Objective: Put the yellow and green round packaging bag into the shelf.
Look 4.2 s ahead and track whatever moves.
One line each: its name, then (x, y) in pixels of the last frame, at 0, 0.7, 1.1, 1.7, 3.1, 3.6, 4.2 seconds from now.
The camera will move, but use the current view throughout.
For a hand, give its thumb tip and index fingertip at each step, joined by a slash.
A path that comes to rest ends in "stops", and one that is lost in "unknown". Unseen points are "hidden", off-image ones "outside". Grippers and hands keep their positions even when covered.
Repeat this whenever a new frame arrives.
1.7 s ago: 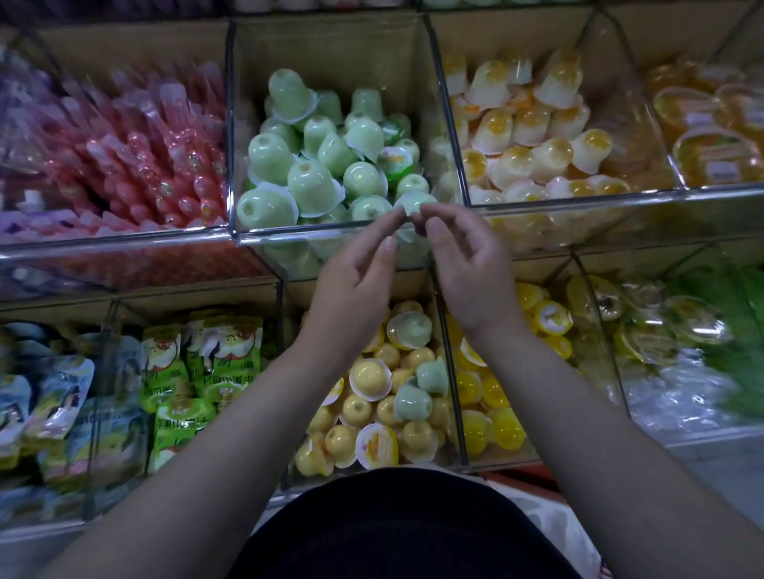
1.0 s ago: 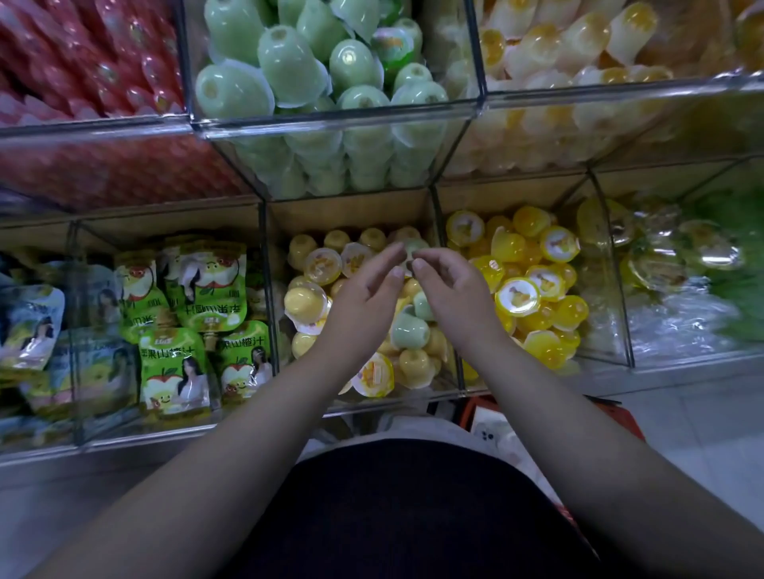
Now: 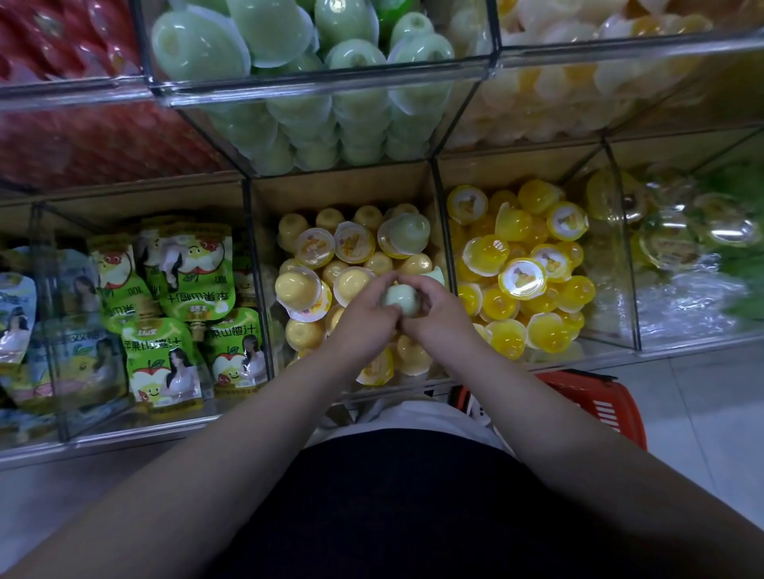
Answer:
pale green jelly cup: (401, 300) (411, 219) (412, 137) outside hidden (404, 4) (404, 4)
left hand: (395, 306)/(398, 267) (408, 218)/(418, 215) (400, 146)/(417, 139) outside (391, 7)/outside outside (338, 27)/(358, 5)
right hand: (396, 321)/(396, 276) (402, 240)/(406, 198) (400, 177)/(411, 114) (395, 14)/outside outside outside outside

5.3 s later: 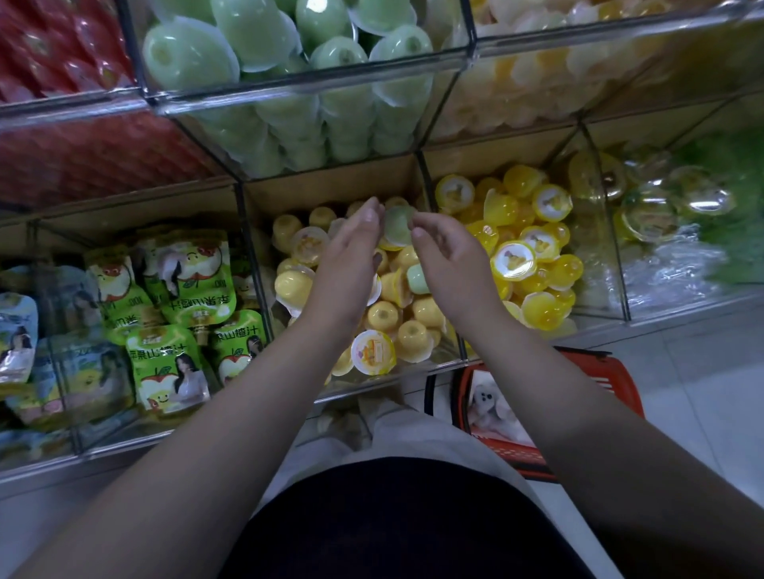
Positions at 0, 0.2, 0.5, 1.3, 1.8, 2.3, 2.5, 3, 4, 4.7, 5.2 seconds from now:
pale green jelly cup: (418, 278) (418, 278) (415, 278) (408, 277) (386, 259) (369, 215) (368, 185) (355, 80) outside outside outside
left hand: (365, 212)/(374, 196) (373, 222)/(380, 212) (375, 238)/(389, 235) (369, 260)/(388, 258) (360, 264)/(384, 254) (339, 219)/(359, 208) (335, 194)/(347, 179) (325, 96)/(330, 65) outside outside outside
right hand: (416, 227)/(410, 213) (407, 245)/(406, 228) (419, 296)/(408, 277) (407, 297)/(409, 262) (367, 264)/(386, 228) (352, 224)/(372, 175) (350, 192)/(377, 141) (336, 81)/(361, 20) outside outside outside

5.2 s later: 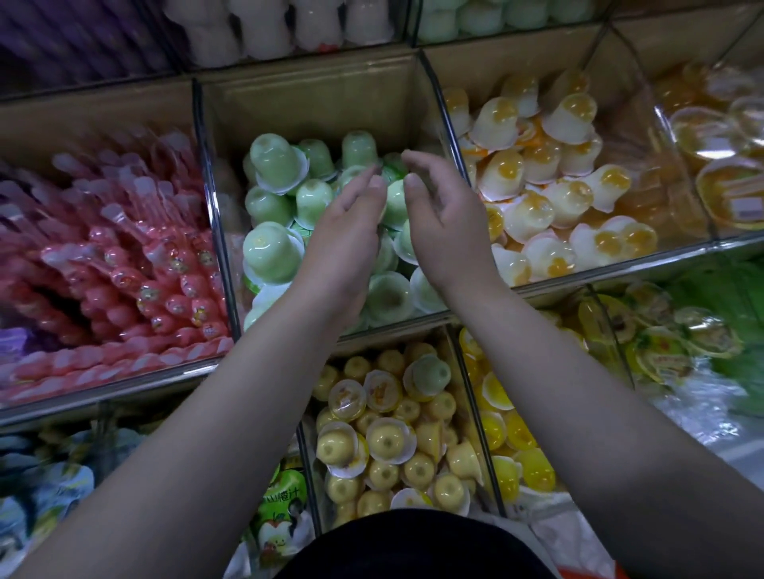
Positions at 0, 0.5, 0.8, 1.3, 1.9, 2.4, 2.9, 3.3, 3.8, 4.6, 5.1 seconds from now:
pale green jelly cup: (427, 376) (427, 376) (427, 376) (427, 376) (427, 376) (427, 376) (418, 382) (415, 391) (421, 414) (432, 418) (407, 319)
left hand: (384, 179)/(381, 161) (389, 233)/(391, 203) (408, 292)/(408, 243) (420, 376)/(429, 323) (429, 395)/(425, 355) (430, 367)/(424, 349) (418, 367)/(424, 372) (407, 373)/(425, 379) (399, 392)/(420, 395) (420, 424)/(417, 376) (387, 324)/(387, 287)
right hand: (410, 175)/(404, 154) (432, 241)/(421, 213) (449, 292)/(433, 262) (475, 364)/(454, 334) (470, 395)/(460, 374) (434, 376)/(437, 357) (426, 408)/(418, 365) (418, 404)/(411, 368) (407, 431)/(416, 393) (415, 443)/(431, 404) (387, 339)/(406, 282)

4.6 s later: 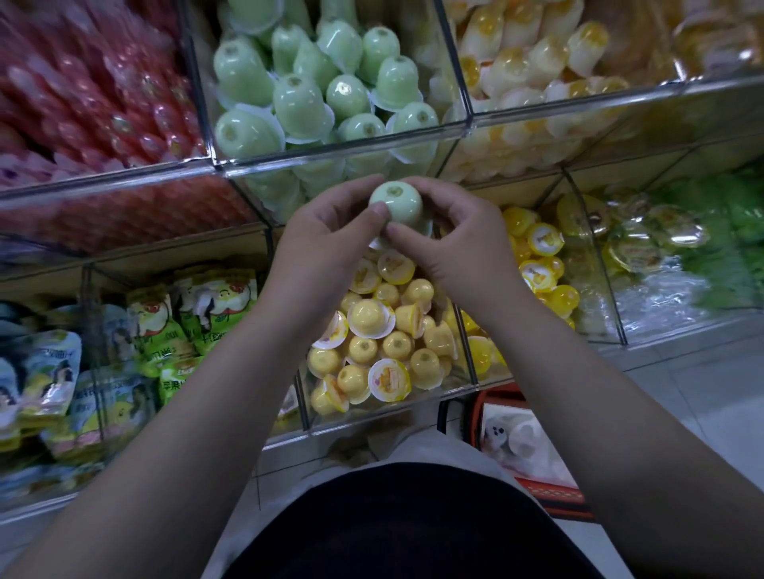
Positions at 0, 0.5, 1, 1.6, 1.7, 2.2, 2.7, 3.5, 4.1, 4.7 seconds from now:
pale green jelly cup: (395, 207) (373, 107) outside outside (359, 4) (366, 14) outside stops
pale green jelly cup: (340, 45) (340, 45) (340, 45) (340, 45) (340, 45) (340, 45) (340, 45) (355, 19) (352, 22) (348, 19)
left hand: (383, 210)/(384, 183) (351, 110)/(353, 79) (341, 0)/outside outside outside (322, 2)/outside (315, 10)/outside outside stops
right hand: (377, 224)/(393, 183) (351, 120)/(372, 77) (346, 7)/outside (362, 4)/outside (365, 19)/outside (366, 17)/outside (339, 60)/(345, 20) (356, 9)/outside (340, 35)/outside outside

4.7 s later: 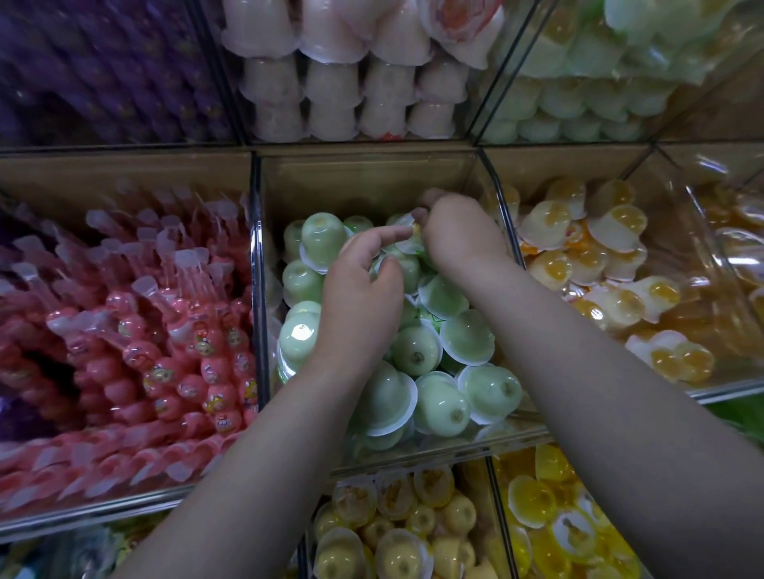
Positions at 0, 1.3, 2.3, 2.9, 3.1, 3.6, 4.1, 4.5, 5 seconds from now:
pale green jelly cup: (412, 236) (410, 244) (426, 249) stops
pale green jelly cup: (412, 303) (412, 303) (429, 298) (422, 297) stops
pale green jelly cup: (384, 399) (384, 399) (384, 399) (384, 399) (384, 399) (382, 387) (381, 327) (372, 350) (376, 357)
left hand: (387, 257)/(413, 225) (372, 238)/(401, 218) (403, 268)/(432, 250) (391, 257)/(418, 237) (390, 256)/(419, 237) (371, 238)/(398, 213) (321, 239)/(347, 212) (321, 249)/(346, 222) (321, 236)/(337, 208)
right hand: (420, 203)/(420, 206) (414, 225)/(417, 220) (457, 303)/(424, 258) (423, 312)/(420, 257) (423, 314)/(421, 256) (356, 408)/(353, 352) (359, 340)/(369, 288) (366, 370)/(346, 309) (354, 264)/(356, 233)

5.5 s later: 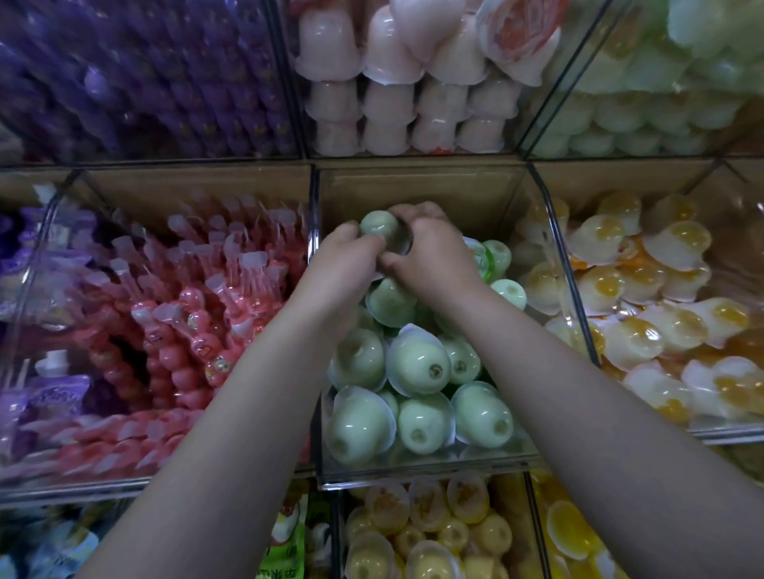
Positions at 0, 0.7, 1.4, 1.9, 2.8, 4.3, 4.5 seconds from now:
pale green jelly cup: (381, 230) (386, 231) (388, 224) (376, 224) (400, 265) hidden hidden
left hand: (389, 237)/(389, 240) (376, 240)/(394, 240) (380, 238)/(399, 243) (396, 239)/(409, 262) (350, 237)/(389, 222) outside/(459, 530) outside/(453, 533)
right hand: (375, 255)/(386, 211) (385, 295)/(406, 272) (394, 305)/(385, 280) (364, 222)/(383, 201) (433, 229)/(414, 220) (520, 572)/(486, 543) (499, 561)/(480, 536)

